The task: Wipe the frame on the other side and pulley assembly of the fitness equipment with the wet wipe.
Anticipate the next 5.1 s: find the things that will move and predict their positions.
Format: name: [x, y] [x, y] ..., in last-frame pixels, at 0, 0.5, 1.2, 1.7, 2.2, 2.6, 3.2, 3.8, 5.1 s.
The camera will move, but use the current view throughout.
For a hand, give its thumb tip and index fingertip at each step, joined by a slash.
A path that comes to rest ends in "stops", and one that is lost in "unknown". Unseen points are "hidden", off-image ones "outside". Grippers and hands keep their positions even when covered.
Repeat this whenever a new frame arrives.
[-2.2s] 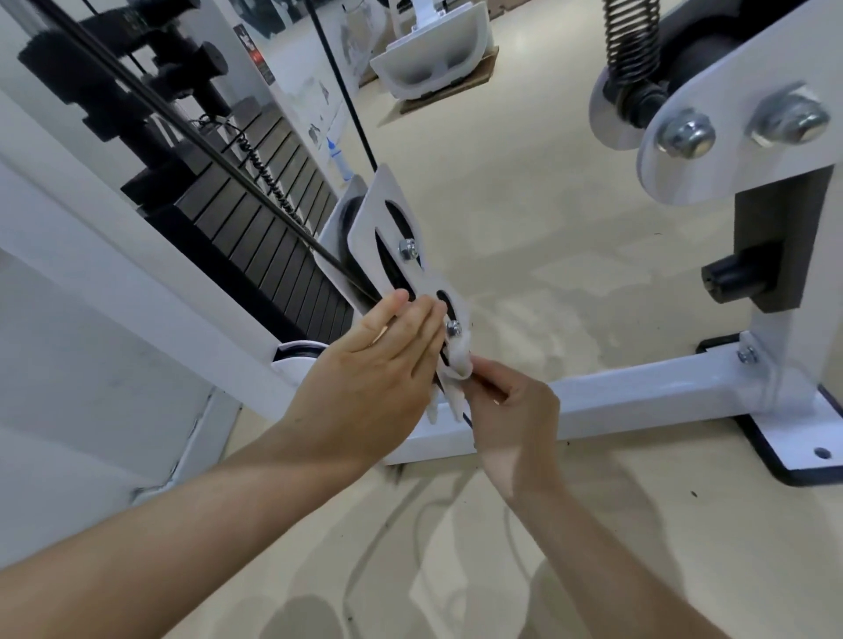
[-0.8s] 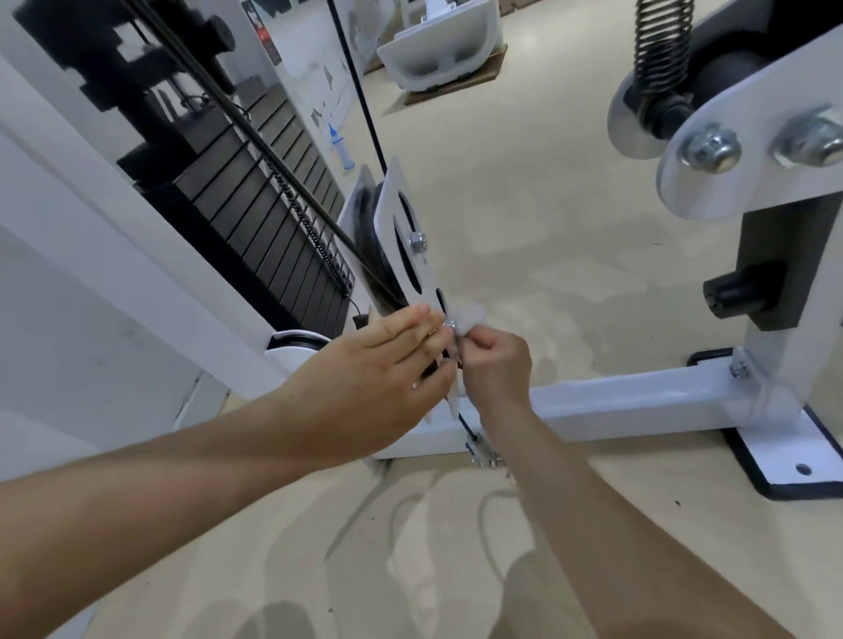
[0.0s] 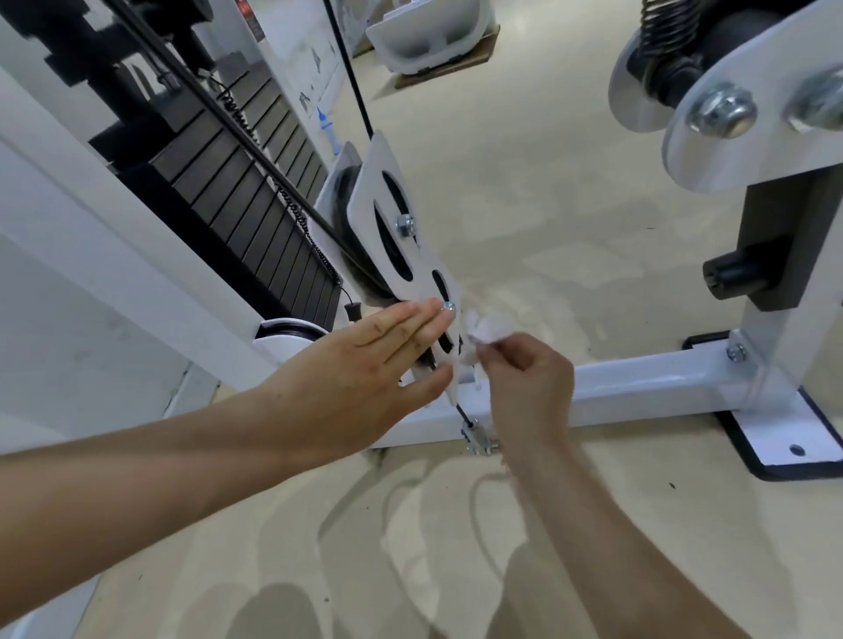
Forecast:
white wet wipe: [487, 329] [470, 393] [611, 306] [669, 167] [728, 175] [759, 34] outside outside outside
left hand: [401, 382]/[454, 341] [430, 360]/[441, 340] [583, 289]/[609, 291] [636, 153]/[673, 122] [690, 168]/[723, 154] [698, 146]/[735, 62] [789, 106]/outside [735, 154]/outside outside
right hand: [475, 350]/[466, 359] [450, 400]/[447, 412] [602, 319]/[604, 330] [705, 178]/[684, 178] [750, 158]/[726, 160] [807, 50]/[789, 13] outside outside [841, 250]/outside

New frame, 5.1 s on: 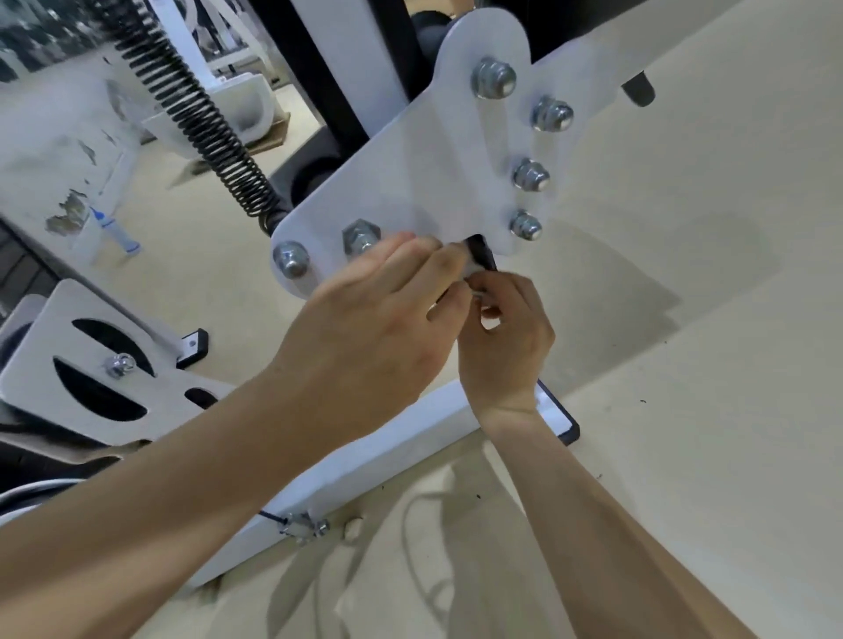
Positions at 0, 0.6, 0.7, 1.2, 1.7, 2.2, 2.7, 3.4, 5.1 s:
white wet wipe: [479, 292] [488, 322] [497, 340] [530, 402] [522, 409] [526, 406] [505, 322] [479, 322] hidden
left hand: [427, 277]/[436, 278] [456, 323]/[455, 301] [473, 325]/[470, 294] [489, 375]/[503, 337] [490, 397]/[500, 368] [495, 413]/[491, 415] [452, 335]/[488, 310] [323, 291]/[364, 258] unknown
right hand: [474, 301]/[466, 286] [488, 324]/[476, 305] [476, 318]/[467, 296] [532, 406]/[528, 402] [525, 411]/[515, 410] [533, 410]/[525, 419] [495, 329]/[488, 345] [486, 335]/[481, 347] outside

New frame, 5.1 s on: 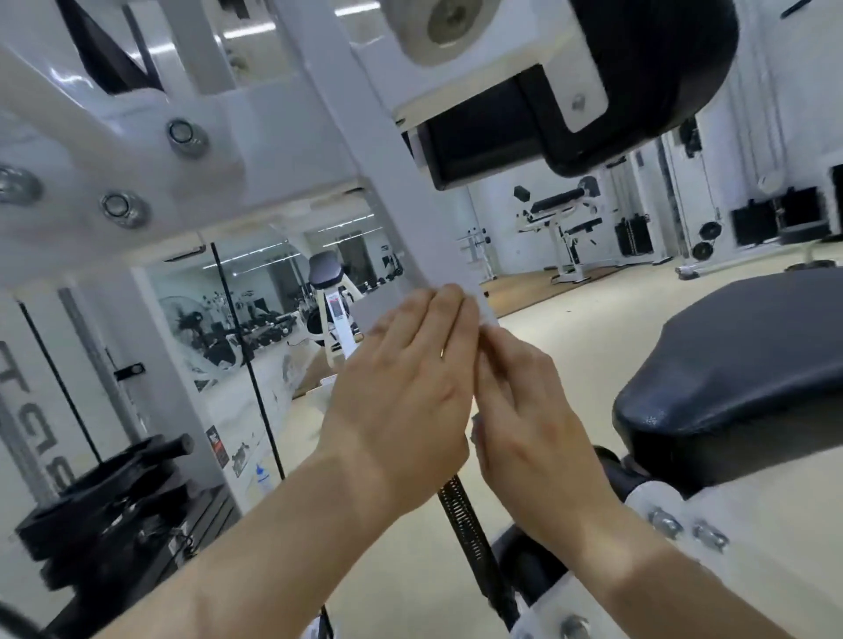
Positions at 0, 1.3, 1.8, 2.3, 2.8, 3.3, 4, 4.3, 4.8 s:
white wet wipe: hidden [556, 421] [602, 489] [683, 485] [762, 481] [727, 504] [543, 590] [503, 597] outside
left hand: [449, 391]/[452, 318] [526, 442]/[540, 412] [633, 543]/[617, 523] [709, 505]/[713, 522] [739, 529]/[750, 510] [643, 626]/[663, 566] outside/[538, 630] outside/[525, 632] outside
right hand: [504, 381]/[490, 329] [582, 450]/[570, 439] [715, 596]/[676, 535] [782, 625]/[743, 550] [760, 500]/[748, 472] [739, 544]/[730, 528] [589, 605]/[576, 587] [539, 631]/[533, 609] outside

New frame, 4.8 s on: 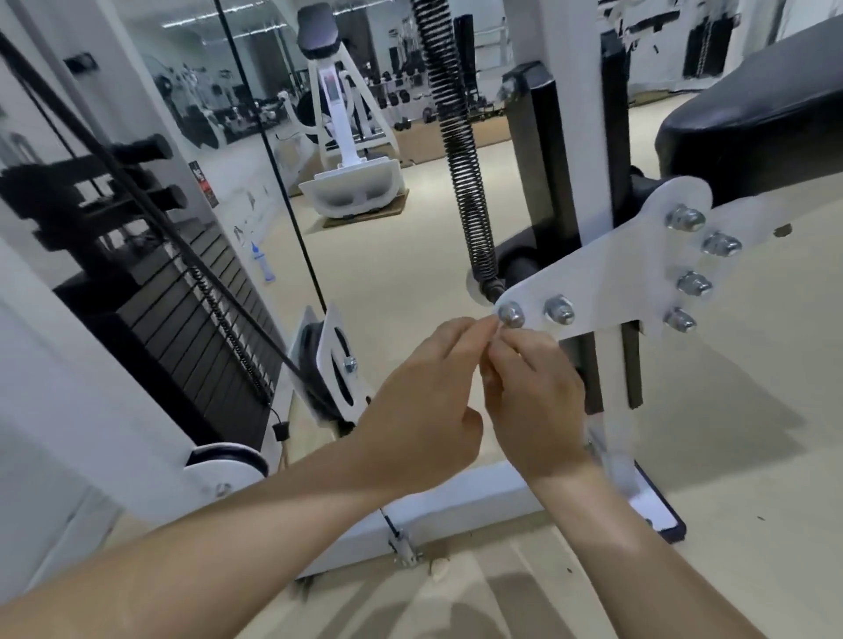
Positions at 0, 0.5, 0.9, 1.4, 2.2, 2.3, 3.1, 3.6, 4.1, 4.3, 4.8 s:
white wet wipe: [414, 382] [331, 490] [255, 586] [268, 556] [318, 545] [345, 536] [257, 554] [241, 567] [256, 565] [277, 586] [227, 569]
left hand: [457, 403]/[501, 308] [359, 488]/[361, 446] [248, 596]/[219, 606] [235, 546]/[213, 568] [284, 566]/[311, 533] [311, 565]/[345, 540] [232, 582]/[253, 556] [261, 582]/[259, 575] [269, 564]/[264, 560] [291, 588]/[287, 581] [240, 579]/[229, 565]
right hand: [500, 342]/[494, 341] [339, 488]/[329, 497] [302, 530]/[299, 539] [331, 534]/[324, 538] [312, 572]/[336, 544] [324, 590]/[350, 545] [259, 562]/[255, 555] [236, 570]/[222, 558] [268, 603]/[258, 586] [264, 608]/[263, 597] [219, 591]/[213, 576]

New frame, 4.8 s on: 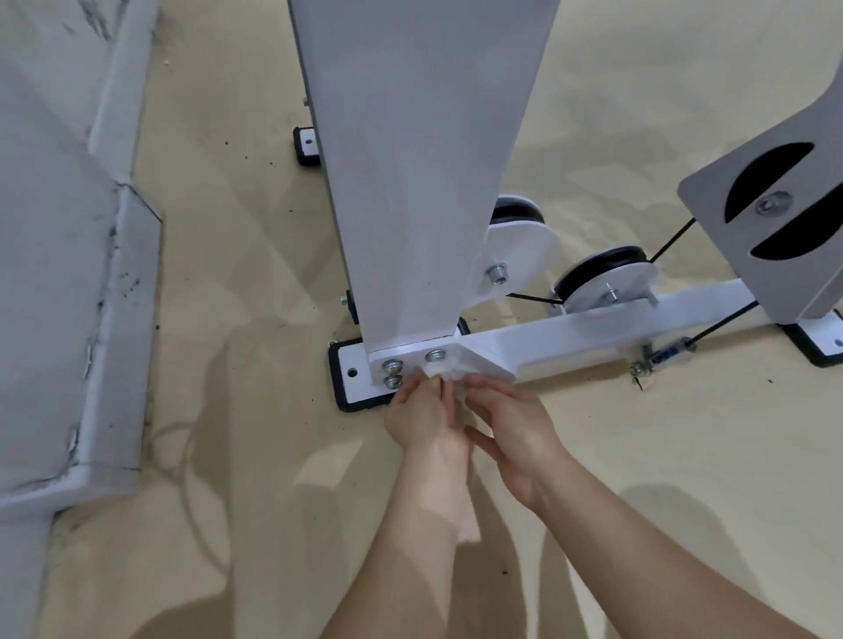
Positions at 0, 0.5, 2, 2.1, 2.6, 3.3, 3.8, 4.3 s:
white wet wipe: [448, 375] [401, 378] [379, 382] [375, 371] [328, 340] [320, 279] [310, 196] outside
left hand: [444, 386]/[435, 372] [394, 383]/[386, 377] [376, 384]/[368, 370] [372, 378]/[368, 362] [388, 364]/[364, 312] [374, 285]/[328, 238] [367, 229]/[307, 146] [392, 17]/outside
right hand: [466, 400]/[455, 384] [398, 373]/[400, 363] [399, 396]/[390, 380] [395, 389]/[384, 377] [394, 373]/[379, 355] [390, 328]/[384, 347] [400, 276]/[377, 287] [404, 11]/outside

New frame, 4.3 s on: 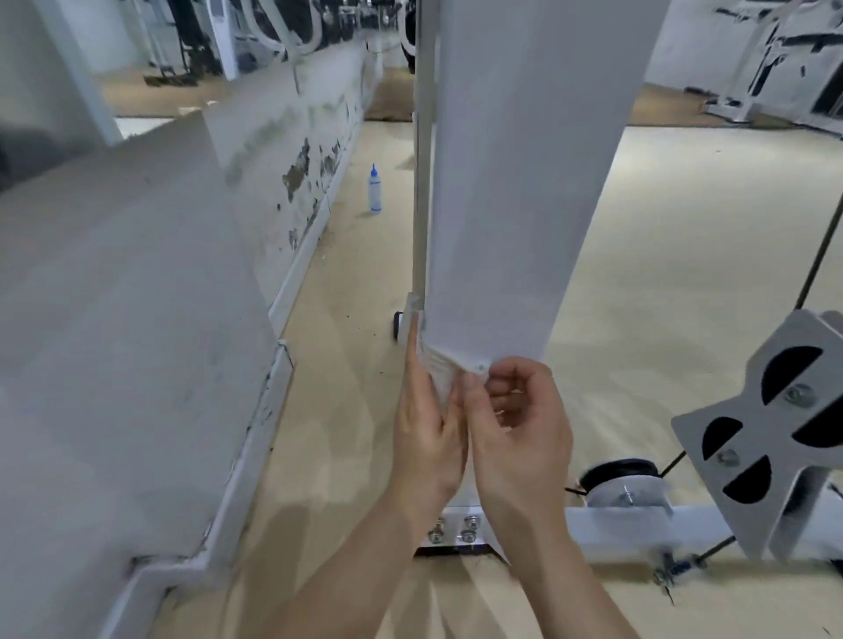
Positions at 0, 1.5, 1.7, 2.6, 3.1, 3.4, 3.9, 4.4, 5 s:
white wet wipe: [443, 358] [450, 158] outside outside hidden hidden hidden hidden hidden
right hand: [469, 372]/[487, 369] [528, 108]/[527, 24] outside outside unknown

